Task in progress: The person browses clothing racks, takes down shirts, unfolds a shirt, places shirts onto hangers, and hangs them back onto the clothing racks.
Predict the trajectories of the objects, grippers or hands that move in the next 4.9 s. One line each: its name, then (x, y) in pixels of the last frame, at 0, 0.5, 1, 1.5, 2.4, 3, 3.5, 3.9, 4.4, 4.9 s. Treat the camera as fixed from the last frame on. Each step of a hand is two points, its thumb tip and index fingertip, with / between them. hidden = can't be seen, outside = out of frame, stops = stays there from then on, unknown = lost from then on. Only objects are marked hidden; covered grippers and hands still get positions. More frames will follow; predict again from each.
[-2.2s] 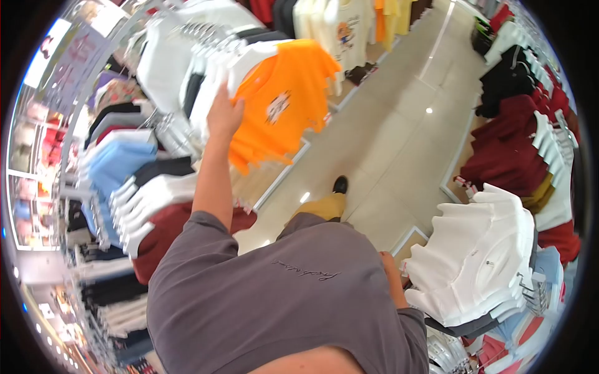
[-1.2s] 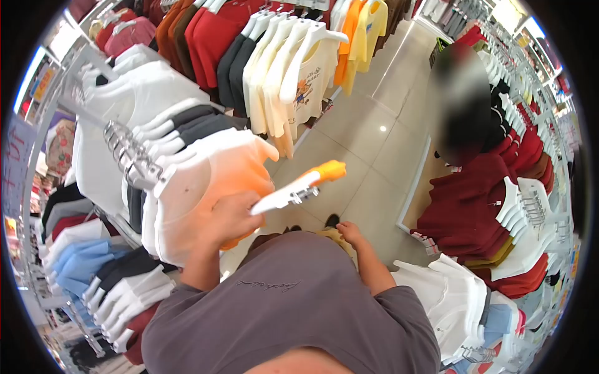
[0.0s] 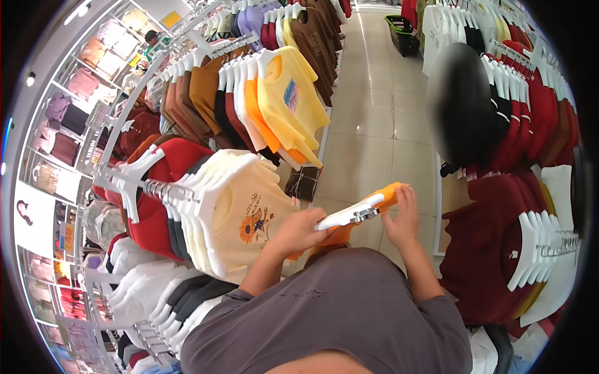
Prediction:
orange T-shirt on hanger: (343, 227) (349, 162) (326, 136) (332, 90) (368, 53) (314, 57) (281, 89) (277, 89) (280, 91) (281, 86)
yellow T-shirt on hanger: (291, 98) (291, 98) (291, 98) (289, 92) (326, 112) (326, 197) (335, 185) (327, 168) (335, 154) (341, 157)
left hand: (328, 230)/(325, 221) (312, 151)/(313, 148) (290, 111)/(285, 103) (272, 69)/(258, 67) (312, 92)/(306, 95) (328, 148)/(326, 150) (324, 159)/(321, 162) (320, 158)/(318, 164) (318, 159)/(316, 164) (319, 163)/(317, 169)
right hand: (389, 211)/(401, 187) (335, 147)/(344, 133) (319, 111)/(332, 107) (337, 60)/(343, 60) (368, 24)/(371, 25) (299, 27)/(299, 26) (263, 53)/(264, 54) (262, 54)/(263, 55) (254, 59)/(253, 55) (254, 55)/(255, 54)

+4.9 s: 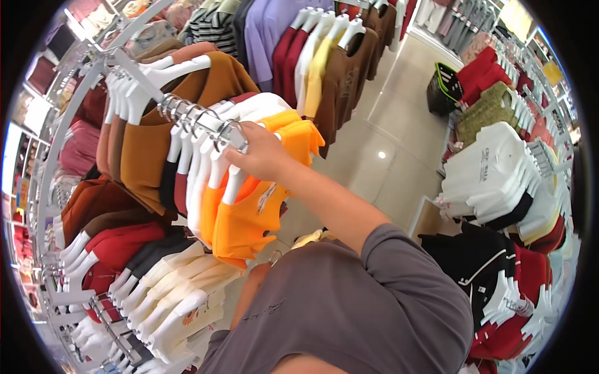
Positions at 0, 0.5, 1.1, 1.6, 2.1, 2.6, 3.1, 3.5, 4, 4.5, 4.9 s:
orange T-shirt on hanger: (260, 199) (266, 194) (290, 170) stops
yellow T-shirt on hanger: (307, 239) (313, 228) (352, 179) (388, 152) (389, 119) (400, 88) (425, 69) (427, 60) (391, 52) (363, 59) (355, 69)
brown T-shirt on hanger: (346, 86) (346, 86) (346, 86) (346, 86) (346, 86) (350, 72) (360, 74) (360, 113) (368, 142) stops
left hand: (277, 271)/(273, 270) (293, 243)/(290, 241) (351, 178)/(344, 167) (400, 134)/(394, 131) (372, 55)/(366, 45) (360, 39)/(348, 34) (369, 41)/(360, 38) (376, 95)/(370, 93) (386, 121)/(383, 121) (390, 123)/(384, 121) (393, 128)/(386, 125)
right hand: (228, 154)/(234, 133) (230, 156)/(232, 131) (366, 152)/(361, 143) (416, 143)/(416, 132) (421, 104)/(426, 99) (437, 79)/(442, 73) (452, 56)/(458, 51) (447, 41)/(452, 36) (401, 23)/(401, 16) (372, 27)/(369, 20) (366, 38)/(362, 29)

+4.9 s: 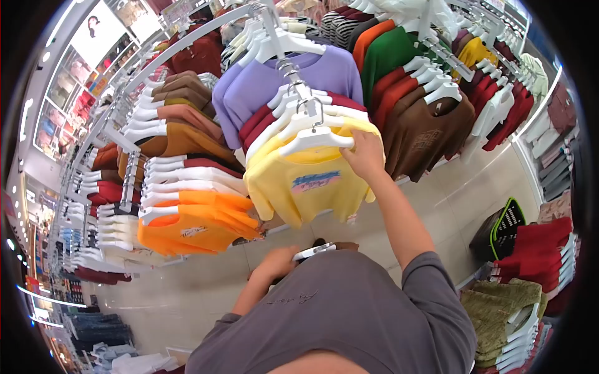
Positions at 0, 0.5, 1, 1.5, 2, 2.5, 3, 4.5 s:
yellow T-shirt on hanger: (314, 180) (329, 169) stops
brown T-shirt on hanger: (318, 251) (329, 256) (363, 255) (415, 224) (440, 166) (440, 136) (438, 134) (449, 128)
translucent white plastic bag: (412, 13) (412, 13) (412, 13) (412, 13) (412, 13) (412, 13) (412, 13) outside
left hand: (297, 263)/(298, 255) (317, 266)/(319, 258) (371, 257)/(373, 249) (436, 210)/(439, 201) (452, 135)/(449, 128) (443, 112)/(432, 100) (444, 97)/(432, 88) (471, 8)/(464, 6)
right hand: (345, 149)/(354, 132) (387, 227)/(395, 216) (400, 263)/(406, 244) (455, 224)/(465, 217) (482, 147)/(489, 138) (476, 111)/(478, 103) (470, 110)/(469, 100) (464, 2)/outside

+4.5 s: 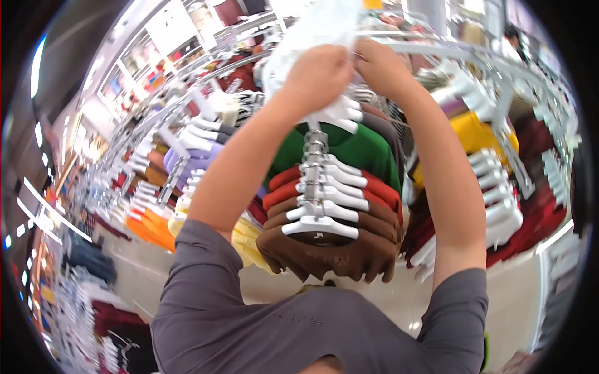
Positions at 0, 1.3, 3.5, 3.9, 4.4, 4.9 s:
translucent white plastic bag: (314, 42) (328, 70) (324, 93) (208, 126) stops
cream sunflower-print T-shirt: hidden hidden (515, 234) (451, 215) (342, 280) (180, 313)
left hand: (350, 63)/(342, 64) (269, 79)/(280, 89) (244, 41)/(251, 31) (321, 264)/(340, 208) (278, 302)/(265, 270) (149, 315)/(140, 303)
right hand: (353, 52)/(347, 45) (324, 70)/(319, 61) (510, 223)/(524, 211) (434, 212)/(442, 197) (344, 237)/(350, 222) (200, 275)/(199, 273)

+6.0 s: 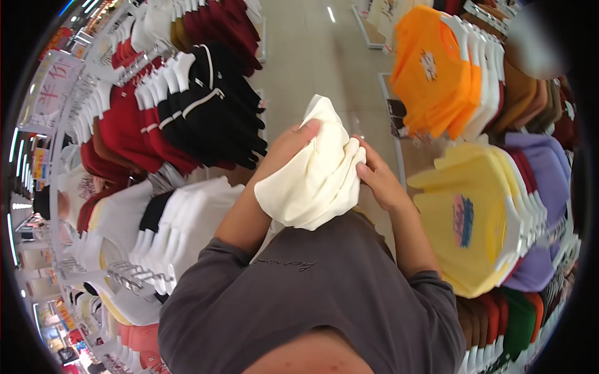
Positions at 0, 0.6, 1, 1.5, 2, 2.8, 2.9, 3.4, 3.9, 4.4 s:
cream sunflower-print T-shirt: (314, 170) (348, 68) (348, 28) outside outside outside outside outside outside outside
left hand: (315, 120)/(333, 131) (301, 58)/(314, 62) (349, 32)/(344, 21) outside outside outside outside outside outside outside
right hand: (357, 164)/(352, 142) (397, 46)/(390, 40) (356, 18)/(346, 15) outside outside outside outside outside outside outside

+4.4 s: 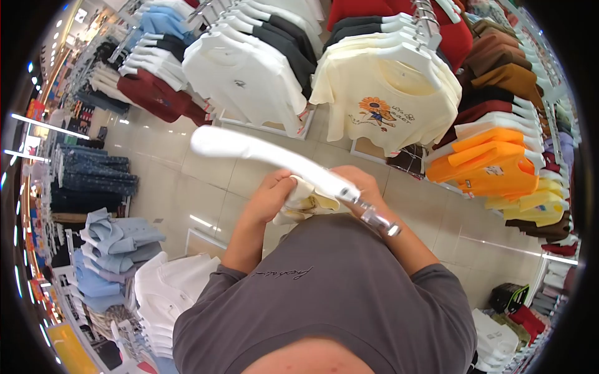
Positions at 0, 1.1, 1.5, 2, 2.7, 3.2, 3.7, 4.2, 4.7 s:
cream sunflower-print T-shirt: (307, 199) (300, 215) (313, 217) (310, 209) (254, 188) (262, 189) (284, 191) (279, 190) (283, 216)
white plastic hanger: (328, 184) (274, 172) (268, 178) (278, 172) (351, 174) (335, 183) (315, 182) (313, 180) (323, 200)
left hand: (294, 178)/(301, 184) (296, 209)/(288, 188) (305, 204)/(301, 185) (297, 188)/(299, 181) (234, 158)/(233, 153) (235, 158)/(233, 155) (272, 176)/(267, 162) (289, 192)/(288, 169) (297, 213)/(296, 200)
right hand: (337, 192)/(332, 178) (298, 201)/(297, 193) (301, 197)/(295, 184) (311, 195)/(313, 186) (358, 208)/(355, 202) (351, 212)/(353, 207) (340, 209)/(337, 202) (340, 206)/(335, 199) (366, 171)/(359, 174)

